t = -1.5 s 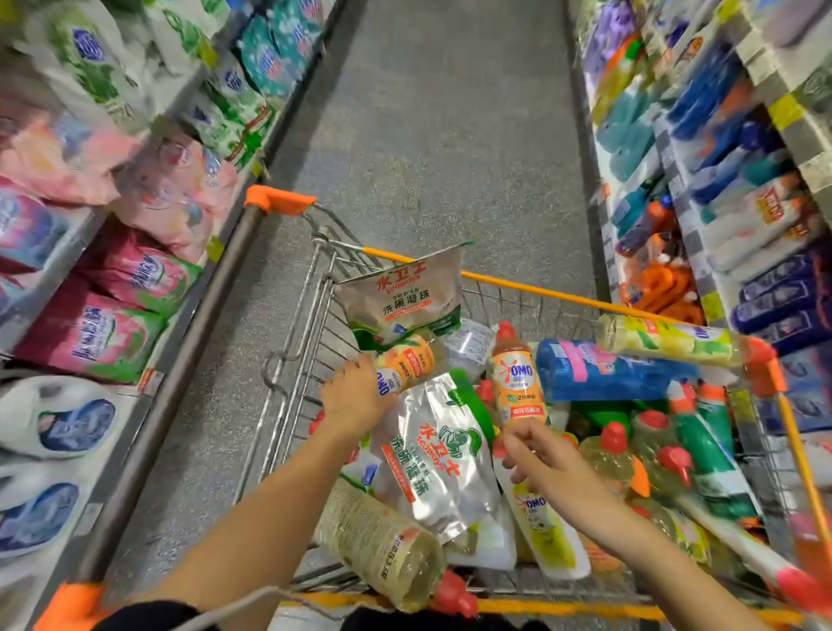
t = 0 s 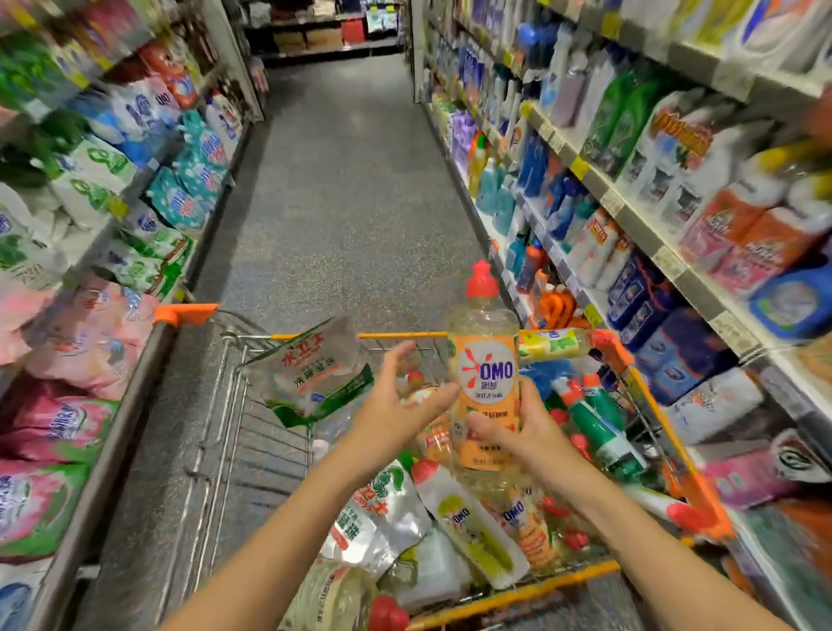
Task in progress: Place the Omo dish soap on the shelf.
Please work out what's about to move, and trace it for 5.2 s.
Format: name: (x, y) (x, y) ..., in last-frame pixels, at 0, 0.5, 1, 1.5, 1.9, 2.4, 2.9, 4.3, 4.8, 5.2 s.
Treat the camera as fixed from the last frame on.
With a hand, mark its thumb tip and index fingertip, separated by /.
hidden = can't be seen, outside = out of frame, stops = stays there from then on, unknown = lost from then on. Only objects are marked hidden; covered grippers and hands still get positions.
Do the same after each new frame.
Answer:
clear OMO dish soap bottle with orange label: (484, 384) outside hidden hidden hidden hidden hidden hidden hidden hidden
clear OMO dish soap bottle with orange label: (520, 518) (520, 518) (520, 518) (520, 518) (520, 518) (520, 518) (520, 518) (520, 518) (520, 518) (501, 486)
left hand: (463, 394)/(424, 338) outside unknown
right hand: (468, 420)/(483, 379) outside unknown

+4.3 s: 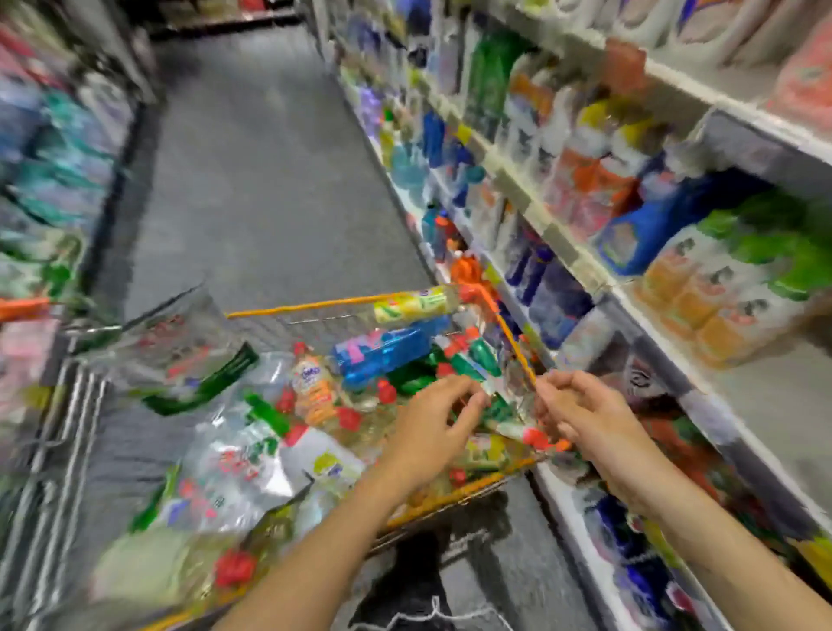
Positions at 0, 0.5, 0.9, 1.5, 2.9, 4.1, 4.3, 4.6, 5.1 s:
clear OMO dish soap bottle with orange label: (374, 445) (374, 445) (364, 438) (394, 374) hidden hidden hidden hidden hidden
left hand: (484, 393)/(484, 405) (344, 426)/(339, 399) (350, 411)/(345, 401) (402, 402)/(399, 377) unknown
right hand: (533, 385)/(533, 391) (371, 462)/(376, 422) (358, 454)/(373, 411) (385, 369)/(402, 330) unknown

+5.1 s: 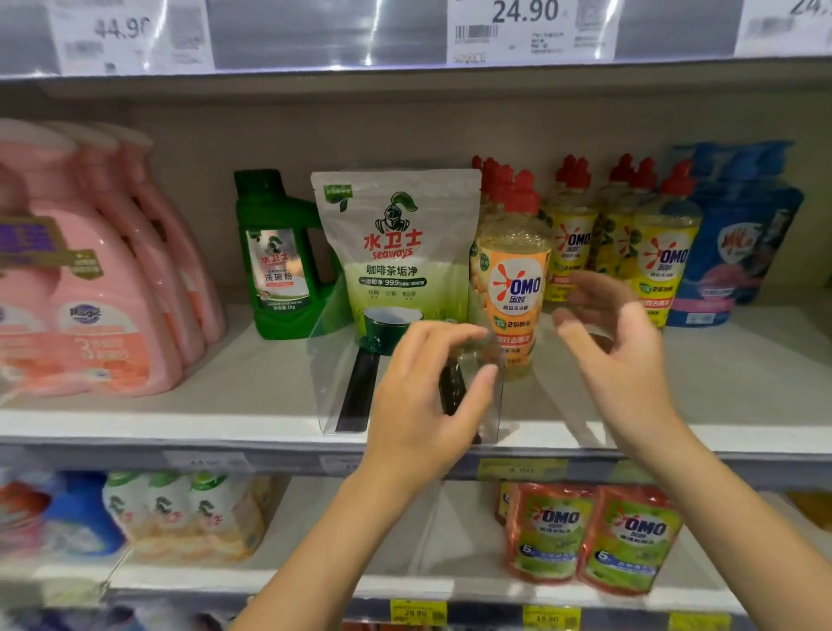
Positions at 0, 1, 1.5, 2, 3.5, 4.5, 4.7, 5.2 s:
clear OMO dish soap bottle with orange label: hidden hidden hidden hidden outside (563, 328) (553, 323) (533, 303)
right hand: (554, 308)/(567, 274) outside unknown

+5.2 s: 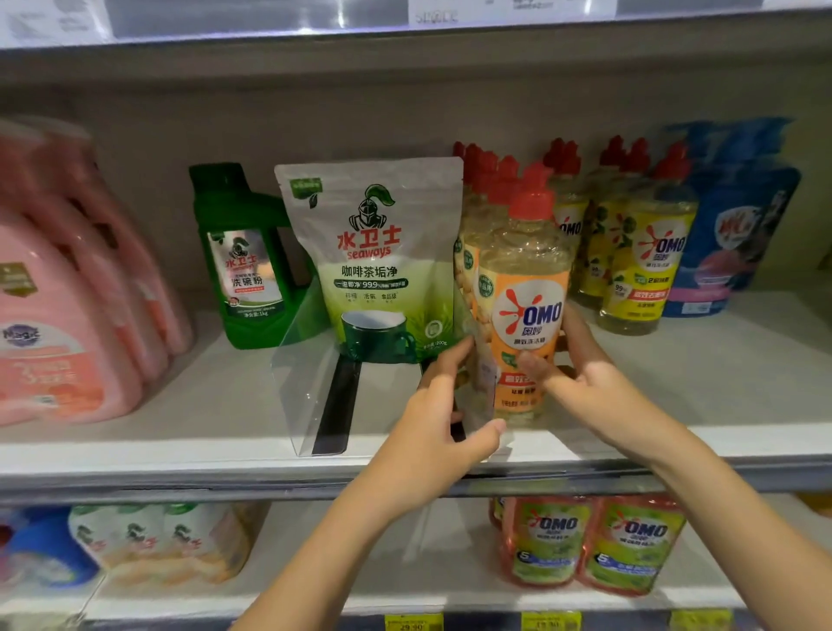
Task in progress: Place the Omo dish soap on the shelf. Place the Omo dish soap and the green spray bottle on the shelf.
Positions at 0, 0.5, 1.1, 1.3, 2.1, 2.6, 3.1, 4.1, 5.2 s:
clear OMO dish soap bottle with orange label: (523, 306) (524, 302) (505, 345) stops
left hand: (506, 418)/(474, 332) (510, 420)/(474, 332) (409, 564)/(417, 569) outside unknown
right hand: (517, 355)/(524, 293) (512, 352)/(528, 289) (481, 546)/(485, 550) outside unknown

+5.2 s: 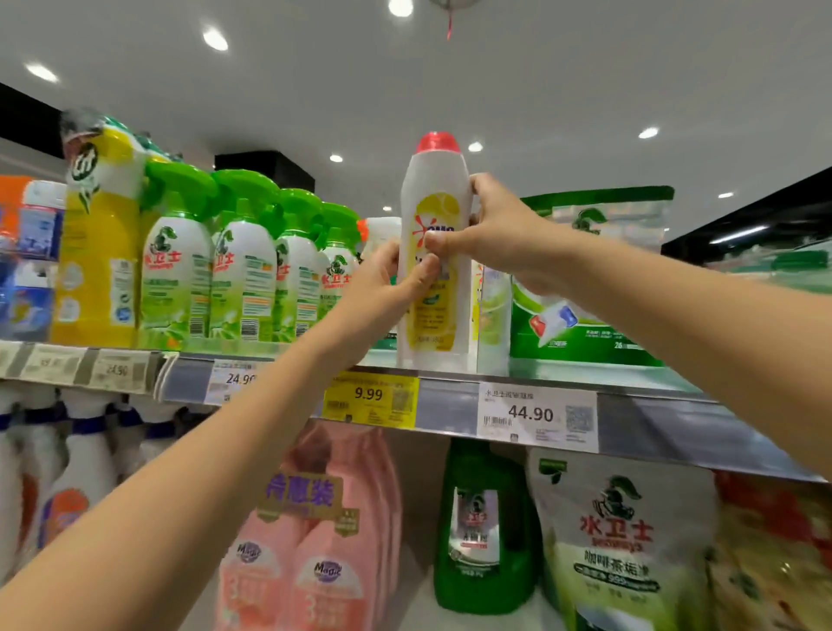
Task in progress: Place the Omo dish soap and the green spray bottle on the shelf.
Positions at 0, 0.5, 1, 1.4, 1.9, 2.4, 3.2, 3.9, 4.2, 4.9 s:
white OMO bottle with yellow label and red cap: (434, 254) (460, 266) (486, 286) (483, 288) (488, 275) (488, 275) hidden hidden hidden hidden
left hand: (436, 257)/(439, 253) (464, 313)/(431, 300) (467, 324)/(449, 339) (470, 326)/(450, 341) (453, 293)/(453, 286) (360, 476)/(377, 480) unknown
right hand: (419, 242)/(440, 204) (450, 267)/(461, 249) (488, 297)/(498, 275) (477, 285)/(503, 267) (481, 241)/(488, 245) (514, 461)/(504, 445) unknown

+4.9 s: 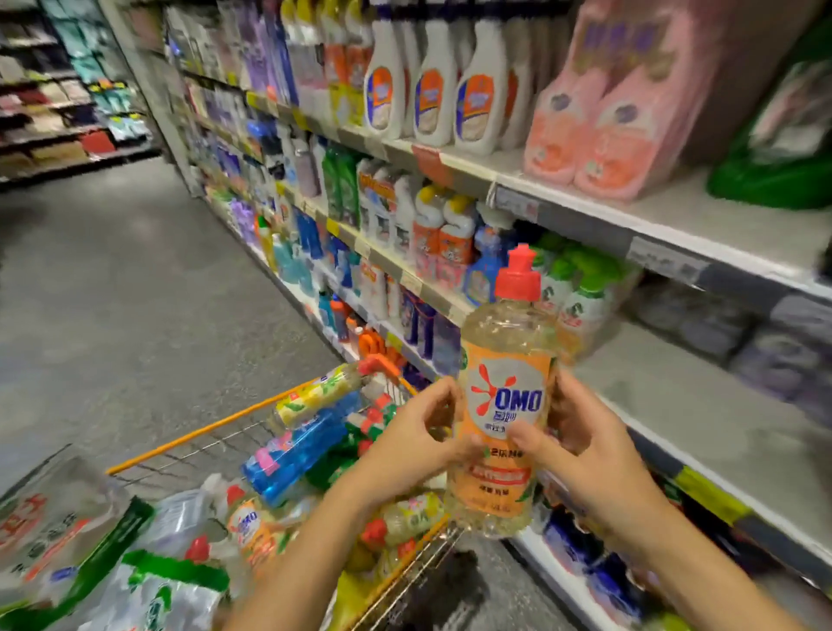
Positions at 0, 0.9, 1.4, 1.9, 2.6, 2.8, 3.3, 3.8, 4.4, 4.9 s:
clear OMO dish soap bottle with orange label: (503, 403) hidden outside outside outside outside hidden hidden hidden hidden
clear OMO dish soap bottle with orange label: (256, 530) (256, 530) (256, 530) (256, 530) (256, 530) (256, 530) (256, 530) (256, 530) (264, 526) (248, 476)
left hand: (499, 436)/(480, 407) outside outside outside outside outside (394, 435)/(392, 440) (227, 522)/(235, 504) (207, 520)/(221, 514) (237, 469)/(232, 466)

